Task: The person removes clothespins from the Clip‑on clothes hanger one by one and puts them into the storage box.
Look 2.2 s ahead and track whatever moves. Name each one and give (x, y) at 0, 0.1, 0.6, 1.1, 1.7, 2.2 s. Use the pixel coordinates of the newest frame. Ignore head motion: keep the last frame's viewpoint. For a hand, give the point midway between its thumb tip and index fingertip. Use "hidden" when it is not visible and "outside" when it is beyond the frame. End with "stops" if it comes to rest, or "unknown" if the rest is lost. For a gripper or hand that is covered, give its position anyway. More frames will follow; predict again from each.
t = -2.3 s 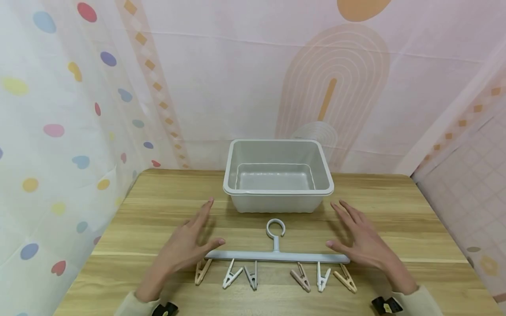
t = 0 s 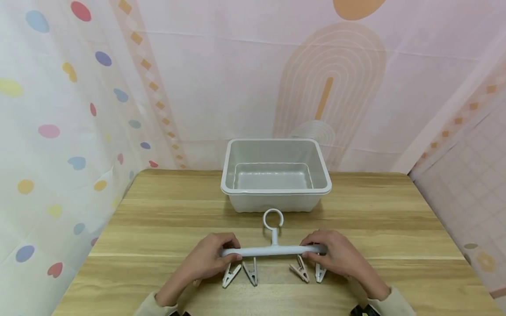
pale blue clip-on clothes hanger: (274, 250) (274, 249) (274, 240) (272, 232) (268, 222) (260, 215)
white clothespin: (319, 273) (319, 271) hidden hidden hidden (307, 215)
dusty pink clothespin: (300, 271) (300, 269) (297, 253) (296, 242) (292, 232) (283, 226)
left hand: (230, 253) (230, 252) (230, 244) (234, 237) (230, 230) (220, 224)
right hand: (290, 250) (290, 249) (292, 240) (292, 232) (296, 216) (306, 201)

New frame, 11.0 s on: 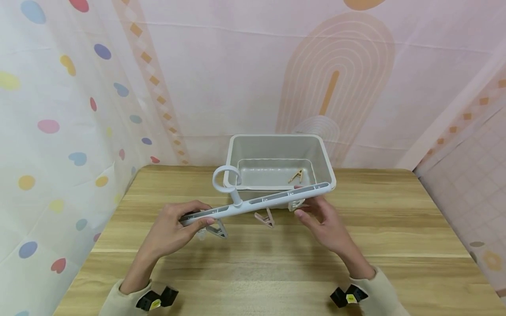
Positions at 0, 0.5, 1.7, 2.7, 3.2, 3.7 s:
white clothespin: (296, 205) (295, 210) (308, 210) (312, 210) stops
right hand: (284, 199) (277, 210) (290, 212) (291, 206) (292, 206) (291, 210)

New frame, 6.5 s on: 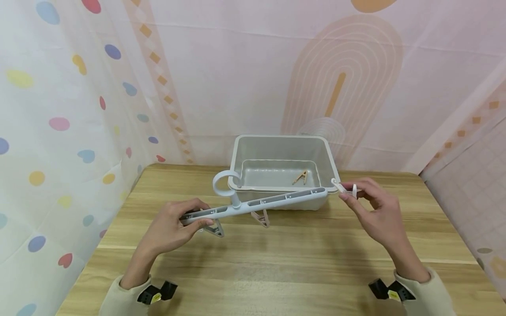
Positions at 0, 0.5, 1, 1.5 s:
white clothespin: (345, 189) (342, 173) (334, 160) (324, 148)
right hand: (329, 192) (326, 177) (318, 163) (310, 152)

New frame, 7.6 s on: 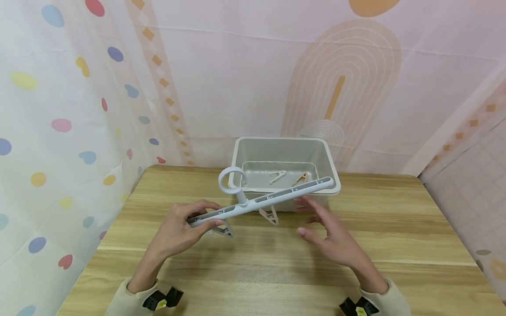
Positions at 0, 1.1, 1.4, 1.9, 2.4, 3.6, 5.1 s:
dusty pink clothespin: (270, 216) (274, 218) (274, 218) (282, 214) (290, 213) (300, 217) (330, 189)
right hand: (286, 211) (259, 217) (260, 217) (269, 212) (275, 211) (286, 215) (315, 190)

